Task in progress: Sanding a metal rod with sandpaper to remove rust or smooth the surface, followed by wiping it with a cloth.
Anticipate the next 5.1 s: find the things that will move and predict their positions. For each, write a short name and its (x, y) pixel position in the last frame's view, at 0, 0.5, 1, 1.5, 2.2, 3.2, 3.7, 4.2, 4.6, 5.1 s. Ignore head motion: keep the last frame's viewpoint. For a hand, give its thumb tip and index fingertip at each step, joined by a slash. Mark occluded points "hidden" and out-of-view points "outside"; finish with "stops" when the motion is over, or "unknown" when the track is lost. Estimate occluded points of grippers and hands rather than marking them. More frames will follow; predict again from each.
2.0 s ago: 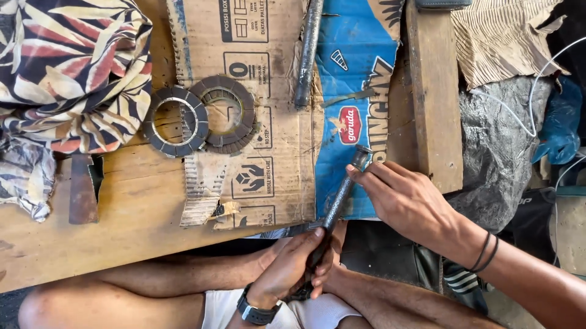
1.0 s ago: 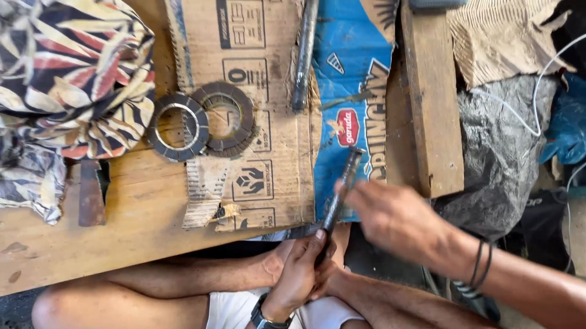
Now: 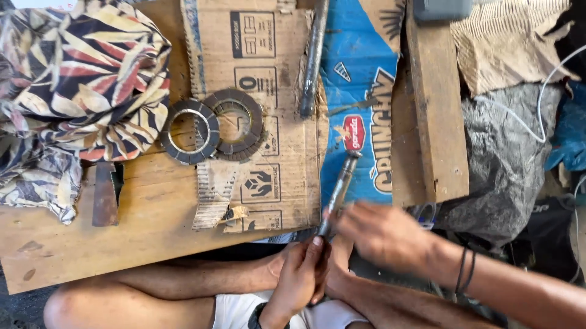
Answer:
metal rod with flanged end: (330, 217) (323, 221) (324, 219) (316, 219) (316, 219) (315, 218) (311, 219) (313, 218) (310, 217) (307, 214)
small brown sandpaper strip: (336, 202) (325, 221) (337, 188) (327, 205) (315, 225) (322, 195) (325, 179) (326, 175) (321, 184) (315, 195)
left hand: (318, 240)/(330, 258) (305, 236)/(315, 262) (306, 239)/(318, 259) (308, 247)/(318, 262) (300, 241)/(311, 265) (297, 239)/(309, 261) (293, 239)/(301, 262) (302, 247)/(313, 258) (298, 243)/(306, 270) (292, 237)/(298, 267)
right hand: (353, 227)/(330, 202) (343, 224)/(321, 204) (354, 197)/(331, 178) (343, 209)/(324, 186) (335, 226)/(313, 210) (344, 199)/(320, 182) (343, 195)/(318, 180) (347, 190)/(322, 170) (338, 195)/(315, 182) (337, 201)/(310, 187)

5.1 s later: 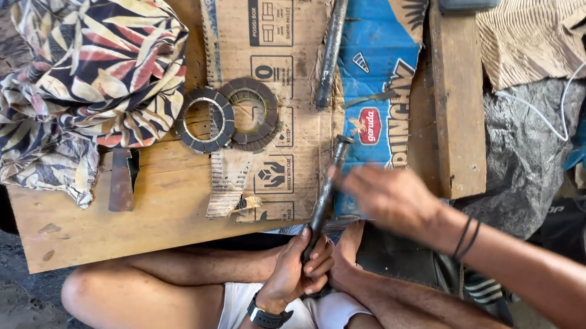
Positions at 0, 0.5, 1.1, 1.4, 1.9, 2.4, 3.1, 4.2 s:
small brown sandpaper strip: (332, 185) (326, 196) (322, 197) (321, 197) hidden hidden (324, 168) (320, 184)
left hand: (306, 225)/(311, 255) (302, 225)/(310, 254) (305, 229)/(312, 258) (302, 226)/(308, 254) (299, 224)/(300, 254) (304, 236)/(316, 257) (293, 227)/(298, 256) (292, 227)/(302, 252)
right hand: (354, 192)/(328, 176) (346, 205)/(323, 184) (349, 195)/(324, 180) (342, 203)/(318, 185) (350, 185)/(325, 168) (340, 215)/(318, 195) (344, 180)/(319, 169) (340, 192)/(315, 179)

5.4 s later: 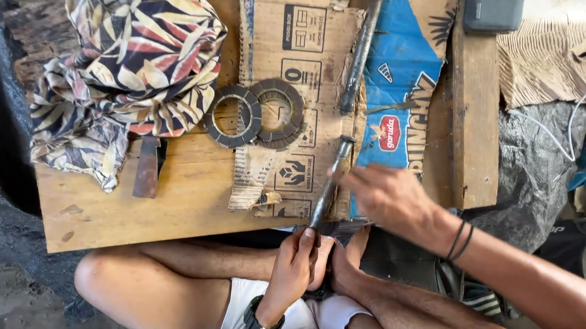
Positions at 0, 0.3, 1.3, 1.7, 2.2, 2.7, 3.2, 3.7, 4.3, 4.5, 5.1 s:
metal rod with flanged end: (323, 203) (323, 201) (318, 203) (317, 200) (319, 201) (324, 198) (320, 190) (285, 183) (191, 178) (187, 170) (300, 147)
leaf-patterned cloth: (128, 80) (128, 80) (128, 80) (128, 80) (128, 80) (128, 80) (128, 80) (128, 80) (79, 55) (81, 58) (226, 150)
small brown sandpaper strip: hidden hidden (323, 198) (321, 201) (318, 205) (346, 164) (377, 121) (379, 115) stops
left hand: (309, 232)/(320, 249) (308, 230)/(318, 249) (298, 224)/(306, 246) (297, 225)/(301, 246) (300, 227)/(308, 247) (315, 234)/(320, 238) (311, 230)/(319, 243) (278, 234)/(294, 245) (202, 238)/(227, 236) (199, 229)/(224, 231) (290, 225)/(303, 229)
right hand: (357, 183)/(328, 172) (359, 178)/(330, 165) (343, 196)/(319, 182) (351, 188)/(322, 178) (346, 206)/(316, 188) (357, 189)/(329, 170) (399, 131)/(388, 118) (420, 92)/(408, 74) (186, 25)/outside (197, 9)/(190, 6) (469, 160)/(412, 134)

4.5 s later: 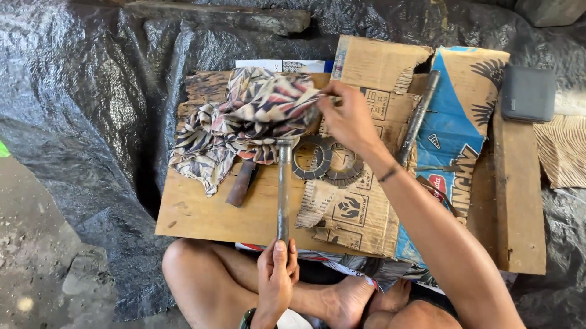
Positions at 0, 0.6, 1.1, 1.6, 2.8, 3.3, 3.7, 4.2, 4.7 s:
metal rod with flanged end: (284, 196) (376, 183) (430, 203) (422, 187) (413, 214) (422, 212) (428, 178) (415, 167) (368, 175)
leaf-patterned cloth: (249, 119) (355, 172) (365, 172) (343, 173) (337, 173) (343, 170) (323, 174) (322, 175) (269, 135)
left hand: (281, 242)/(297, 251) (363, 237)/(369, 248) (406, 243)/(408, 268) (402, 242)/(401, 245) (392, 262)/(390, 269) (390, 249)/(388, 257) (390, 215)/(405, 242) (387, 225)/(397, 239) (353, 230)/(367, 246)
right hand: (323, 102)/(319, 100) (495, 187)/(456, 169) (470, 157)/(452, 157) (426, 176)/(421, 185) (428, 191)/(419, 181) (451, 179)/(436, 170) (405, 209)/(391, 196) (404, 208)/(399, 166) (313, 139)/(309, 92)

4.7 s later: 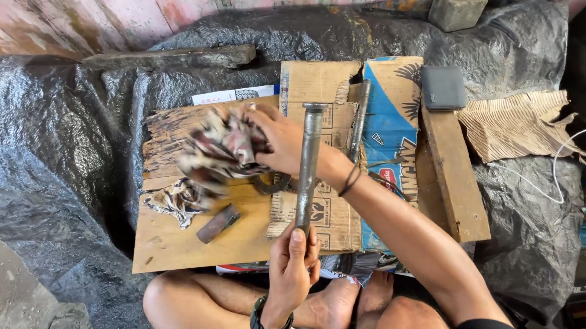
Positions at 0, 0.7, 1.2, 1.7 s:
metal rod with flanged end: (307, 178) (386, 195) (408, 198) (430, 193)
left hand: (300, 228)/(317, 242) (365, 242)/(363, 247) (388, 252)/(387, 252) (371, 248)/(377, 244)
right hand: (261, 155)/(250, 116) (405, 186)/(387, 165) (434, 186)/(411, 160) (446, 179)/(426, 156)

